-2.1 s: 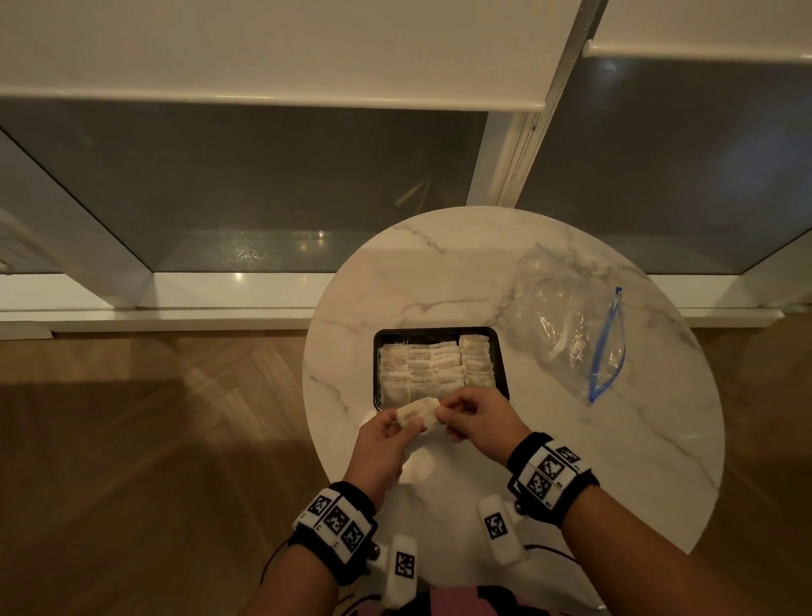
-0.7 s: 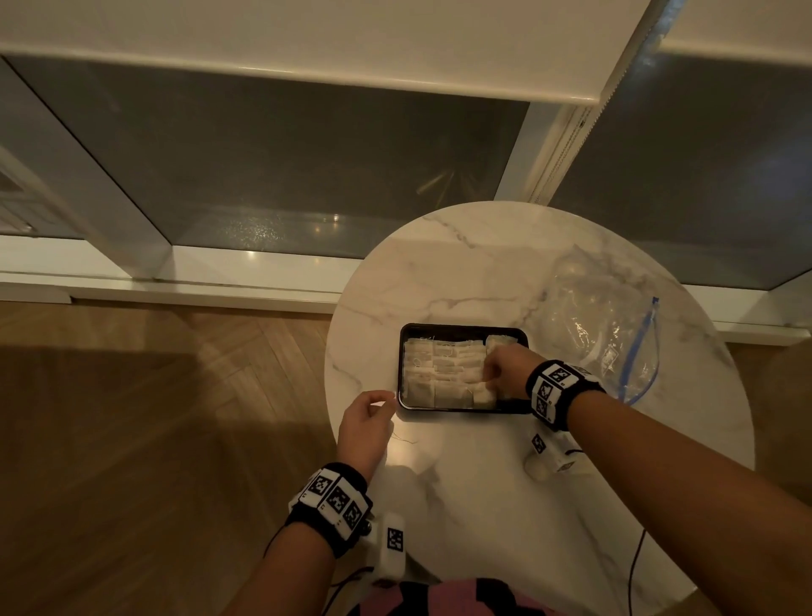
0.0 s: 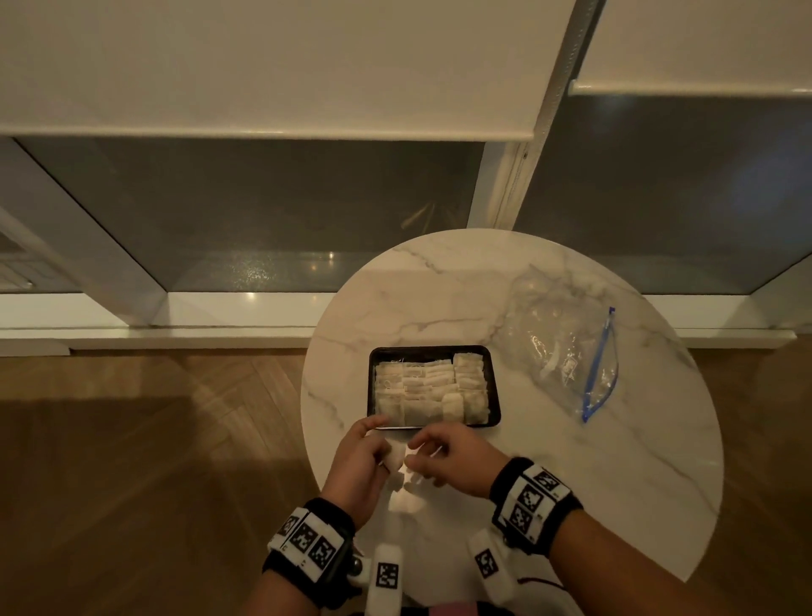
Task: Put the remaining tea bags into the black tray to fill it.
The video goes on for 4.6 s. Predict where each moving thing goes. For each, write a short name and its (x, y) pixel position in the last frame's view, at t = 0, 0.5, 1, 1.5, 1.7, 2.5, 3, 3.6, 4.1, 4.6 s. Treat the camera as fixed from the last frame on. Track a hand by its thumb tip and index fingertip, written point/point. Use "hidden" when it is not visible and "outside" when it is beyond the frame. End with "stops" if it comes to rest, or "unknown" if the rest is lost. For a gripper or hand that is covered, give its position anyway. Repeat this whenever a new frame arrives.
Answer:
white tea bag: (402, 462) (452, 429) (460, 419) (428, 405) stops
white tea bag: hidden hidden hidden (515, 473) (515, 473) (515, 473) (519, 467) (507, 475) (461, 457) (397, 394)
white tea bag: hidden hidden hidden hidden (549, 471) (549, 471) (550, 473) (551, 475) (554, 473) (526, 453)
left hand: (383, 452)/(391, 423) (440, 432)/(436, 423) (443, 419)/(441, 415) (418, 390)/(420, 392) (425, 396)/(426, 399) (512, 473)/(509, 468) (520, 472)/(495, 461) (502, 484)/(497, 487) (462, 456)/(468, 456) (389, 387)/(395, 383)
right hand: (406, 458)/(409, 449) (466, 433)/(465, 432) (469, 425)/(470, 415) (548, 452)/(541, 439) (569, 465)/(563, 454) (575, 482)/(561, 454) (547, 476)/(538, 450) (542, 473)/(543, 468) (548, 464)/(548, 450) (521, 444)/(518, 434)

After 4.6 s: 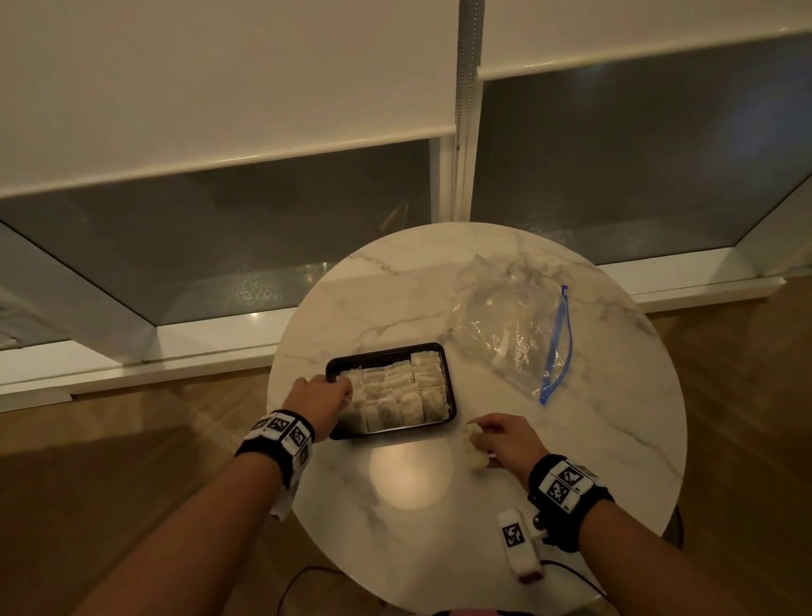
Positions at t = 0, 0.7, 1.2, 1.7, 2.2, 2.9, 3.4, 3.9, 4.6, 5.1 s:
white tea bag: (476, 446) (456, 444) (423, 438) (375, 434) (380, 434) (375, 428) (375, 400) (375, 410) (381, 405) hidden
left hand: (339, 399)/(346, 394) (344, 410)/(354, 387) (364, 447)/(360, 431) (364, 442)/(368, 440) (353, 438)/(353, 428) (378, 427)/(381, 429) (345, 419)/(349, 415) (362, 444)/(364, 435) (373, 441)/(374, 429) (392, 442)/(385, 436)
right hand: (472, 437)/(467, 428) (462, 437)/(458, 429) (429, 422)/(429, 423) (388, 420)/(387, 420) (398, 421)/(399, 429) (384, 413)/(385, 419) (386, 389)/(387, 393) (381, 395)/(382, 399) (380, 394)/(379, 391) (414, 429)/(416, 426)

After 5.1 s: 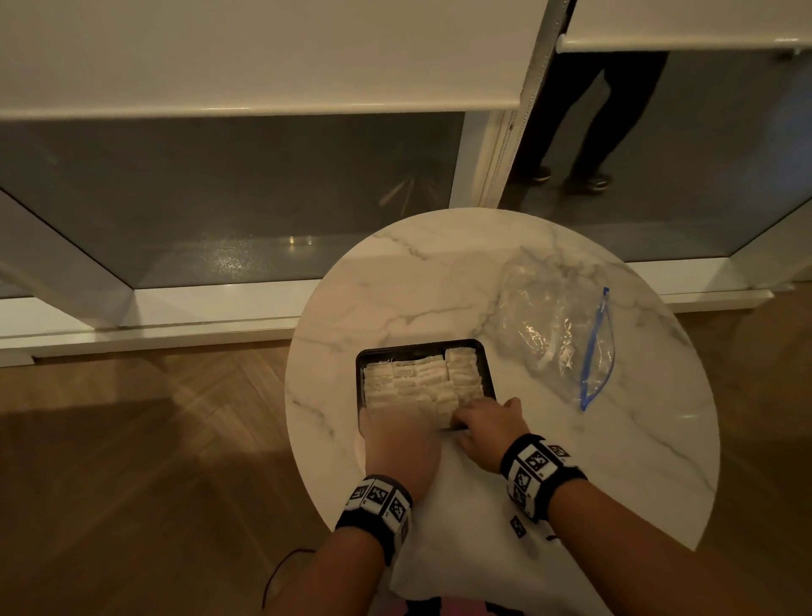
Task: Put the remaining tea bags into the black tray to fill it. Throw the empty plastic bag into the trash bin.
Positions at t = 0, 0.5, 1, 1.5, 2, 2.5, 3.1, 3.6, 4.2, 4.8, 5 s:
black tray: (425, 386) (425, 386) (425, 386) (418, 378) (408, 366) stops
clear plastic bag with blue zipper: (557, 326) (557, 326) (557, 326) (557, 326) (557, 326) (557, 326) (556, 317) (542, 353) (612, 360) outside outside
left hand: (433, 443)/(422, 435) (451, 439)/(430, 429) (449, 436)/(429, 424) (375, 416)/(354, 405) (353, 406)/(348, 413) (356, 410)/(362, 420) (393, 435)/(399, 443) (483, 383)/(471, 383) (545, 387)/(536, 354) (783, 419)/(733, 387) outside/(798, 389)
right hand: (457, 431)/(456, 427) (455, 436)/(449, 418) (459, 432)/(453, 418) (490, 406)/(500, 392) (482, 392)/(475, 388) (492, 381)/(490, 384) (571, 365)/(569, 387) (587, 416)/(584, 398) (703, 410)/(700, 396) outside outside/(806, 441)

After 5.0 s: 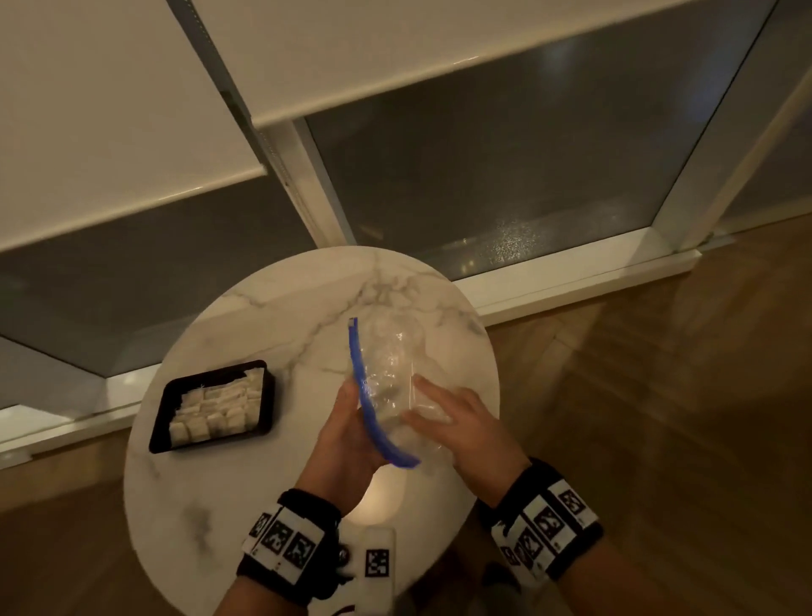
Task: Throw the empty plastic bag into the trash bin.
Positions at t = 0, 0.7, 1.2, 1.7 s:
clear plastic bag with blue zipper: (400, 387) (570, 485) (546, 511) (541, 500)
left hand: (367, 378)/(389, 368) (523, 488)/(554, 485) (518, 525)/(516, 520) (540, 521)/(545, 527)
right hand: (440, 432)/(395, 412) (579, 496)/(615, 436) (555, 519)/(556, 513) (551, 511)/(555, 503)

